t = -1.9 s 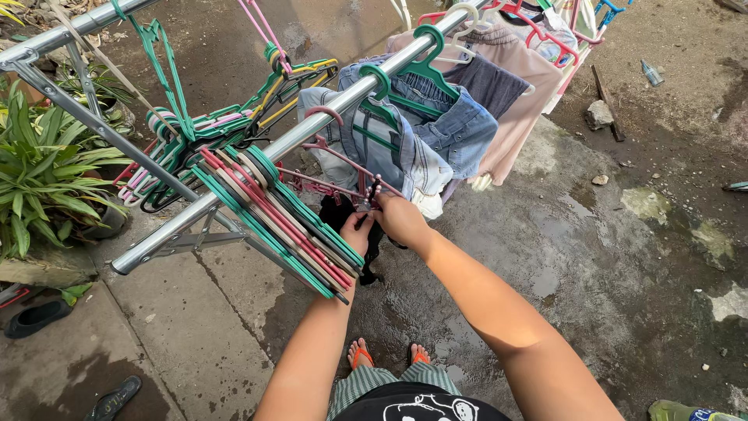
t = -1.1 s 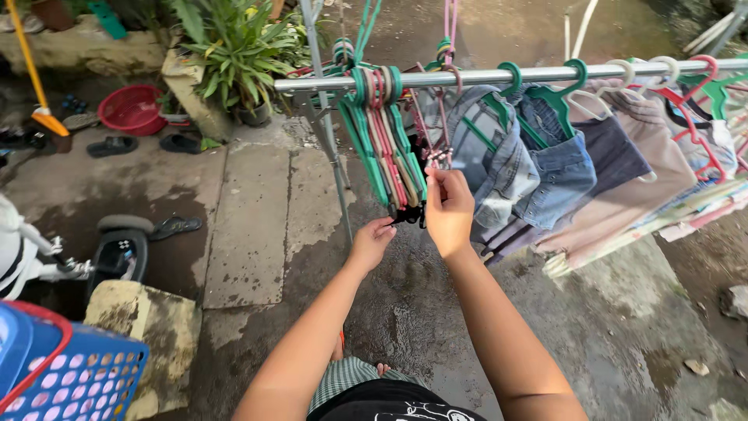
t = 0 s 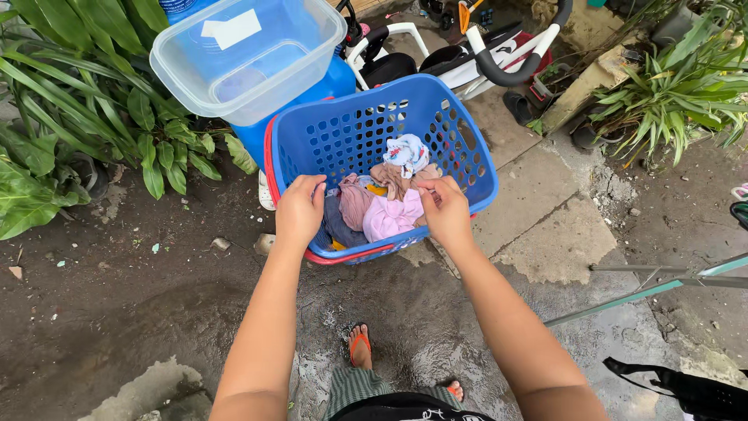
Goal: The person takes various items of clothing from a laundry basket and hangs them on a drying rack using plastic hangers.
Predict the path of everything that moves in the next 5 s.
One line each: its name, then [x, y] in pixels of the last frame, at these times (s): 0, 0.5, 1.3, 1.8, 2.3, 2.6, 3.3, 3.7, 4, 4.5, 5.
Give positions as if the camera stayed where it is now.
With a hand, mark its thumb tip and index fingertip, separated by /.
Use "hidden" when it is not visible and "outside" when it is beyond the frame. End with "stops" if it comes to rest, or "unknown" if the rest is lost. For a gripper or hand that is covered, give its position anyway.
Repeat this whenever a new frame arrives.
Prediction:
pink printed shirt: [354, 201] [351, 199] [358, 174] [393, 137] [381, 158] [374, 154] [538, 256] [611, 324] [631, 349] [679, 371] [687, 351]
left hand: [321, 184]/[322, 178] [315, 183]/[318, 173] [330, 196]/[319, 165] [358, 141]/[347, 120] [348, 156]/[365, 152] [315, 163]/[344, 144] [550, 246]/[540, 225] [614, 281]/[614, 275] [624, 306]/[638, 324] [654, 315]/[652, 302] [717, 369]/[724, 347]
right hand: [422, 189]/[421, 184] [356, 165]/[351, 162] [377, 164]/[383, 154] [443, 120]/[429, 124] [423, 134]/[402, 135] [430, 135]/[428, 131] [592, 270]/[521, 248] [674, 336]/[653, 317] [688, 367]/[703, 355] outside outside

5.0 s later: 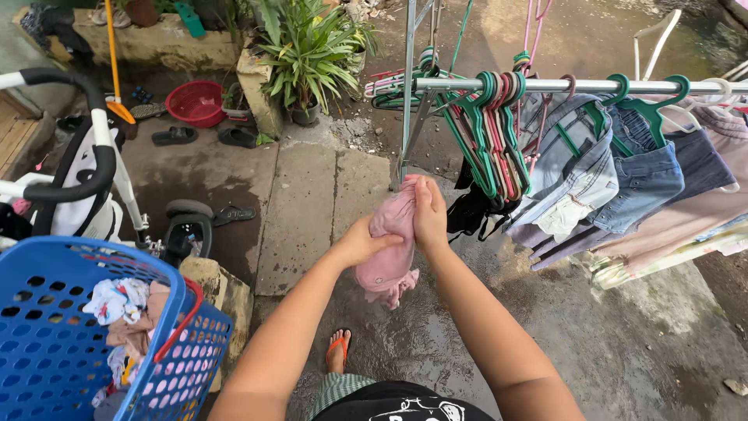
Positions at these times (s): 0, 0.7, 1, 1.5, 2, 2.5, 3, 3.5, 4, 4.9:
pink printed shirt: [390, 243] [374, 178] [375, 177] [379, 171] [416, 195] [533, 307] [585, 371] [555, 361] [553, 387] [540, 384]
black plastic hanger: hidden hidden hidden [501, 135] [515, 225] [562, 359] outside [662, 401] [682, 400] outside
left hand: [402, 242]/[401, 220] [377, 170]/[379, 166] [377, 166]/[380, 166] [380, 162]/[381, 166] [411, 166]/[427, 172] [545, 296]/[548, 250] [607, 305]/[607, 304] [543, 340]/[572, 325] [497, 370]/[498, 349] [569, 297]/[574, 290]
right hand: [425, 178]/[410, 178] [459, 144]/[467, 146] [472, 139]/[487, 135] [482, 120]/[487, 126] [528, 236]/[527, 238] [555, 340]/[564, 340] outside [648, 400]/[657, 415] [690, 394]/[700, 417] outside

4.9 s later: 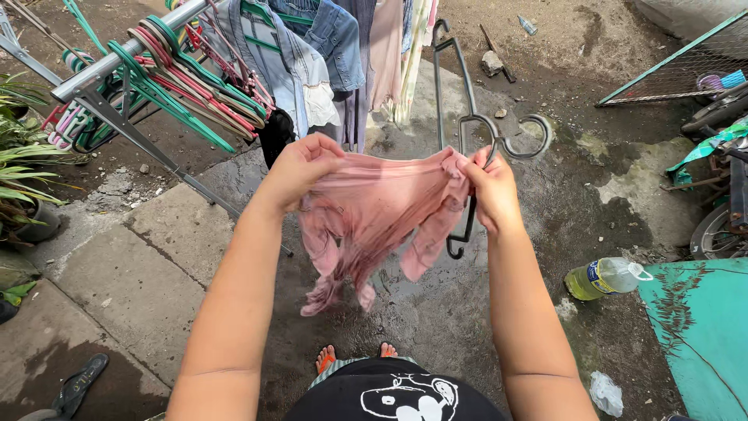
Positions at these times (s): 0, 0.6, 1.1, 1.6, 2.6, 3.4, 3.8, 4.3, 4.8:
pink printed shirt: [374, 216] [389, 223] [399, 205] [371, 231] [367, 231] [413, 243] [385, 242] [229, 262] outside
black plastic hanger: [467, 134] [544, 115] [412, 142] [469, 97] [429, 106] [406, 184] [367, 168] [158, 201] outside
left hand: [334, 150]/[334, 143] [373, 161]/[387, 130] [370, 126]/[385, 111] [379, 127]/[390, 116] [376, 123]/[386, 115] [356, 148]/[370, 136] [356, 170]/[327, 171] [150, 198]/[123, 219] outside
right hand: [459, 164]/[477, 169] [574, 142]/[530, 169] [486, 158]/[461, 186] [503, 132]/[464, 164] [468, 143]/[430, 172] [401, 192]/[432, 199] [447, 167]/[450, 149] [303, 147]/[296, 140] [6, 139]/outside

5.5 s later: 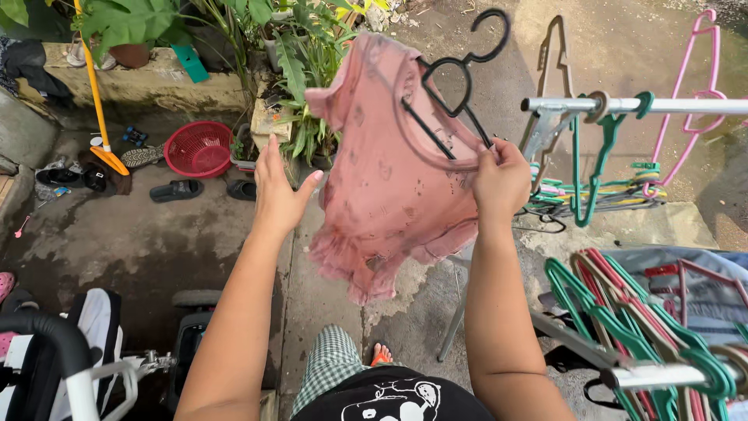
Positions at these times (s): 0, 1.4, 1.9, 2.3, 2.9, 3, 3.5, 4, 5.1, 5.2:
pink printed shirt: [392, 175] outside outside outside outside outside outside outside outside outside
black plastic hanger: [445, 96] outside outside outside outside outside outside outside outside outside
left hand: [321, 178]/[269, 137] [468, 18]/[469, 12] [450, 1]/outside outside outside outside [711, 16]/[705, 23] outside outside outside
right hand: [479, 148]/[485, 144] outside outside outside outside outside outside outside outside outside

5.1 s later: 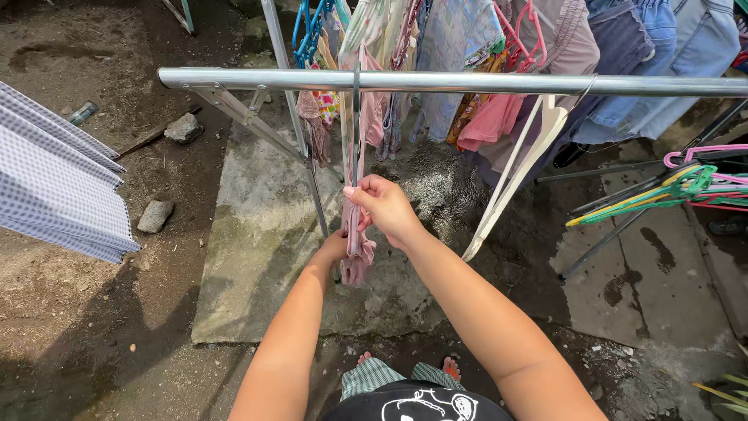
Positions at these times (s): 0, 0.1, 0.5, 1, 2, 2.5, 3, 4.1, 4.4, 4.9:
pink printed shirt: [356, 222] [358, 217] [392, 229] [470, 237] hidden hidden hidden hidden hidden hidden
left hand: [364, 239]/[360, 231] [365, 229]/[346, 222] [363, 238]/[375, 249] [494, 277]/[496, 279] outside outside outside outside outside outside
right hand: [349, 190]/[352, 196] [351, 193]/[355, 198] [390, 216]/[383, 204] [642, 316]/[616, 302] outside outside outside outside outside outside

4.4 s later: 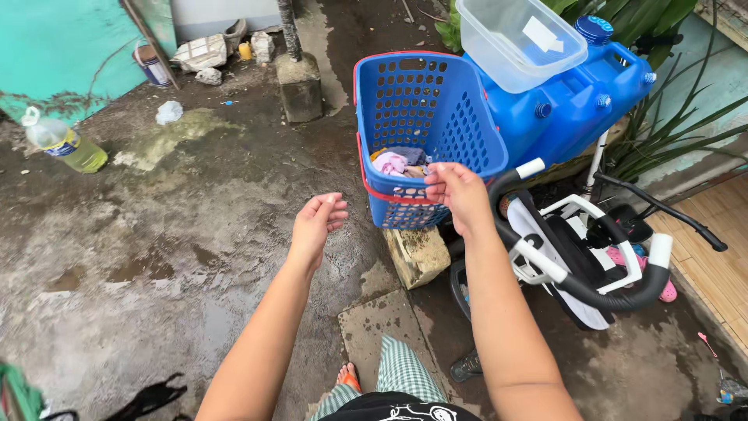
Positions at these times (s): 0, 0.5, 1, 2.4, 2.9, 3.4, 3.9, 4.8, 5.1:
gray-purple garment: [407, 156] [407, 156] [401, 164] [444, 106] [436, 90] [430, 112] [426, 77] [415, 79] [432, 84]
left hand: [330, 199]/[340, 197] [369, 92]/[369, 84] [375, 88]/[379, 82] [440, 81]/[458, 90] [449, 60]/[465, 79] [439, 76]/[458, 80] [442, 122]/[434, 131] [450, 101]/[430, 106] [475, 98]/[461, 116]
right hand: [441, 167]/[431, 168] [414, 111]/[413, 116] [408, 160]/[410, 164] [481, 122]/[460, 115] [447, 112]/[443, 104] [442, 142]/[449, 145] [414, 48]/[424, 42] [382, 69]/[386, 67] [412, 65]/[427, 54]

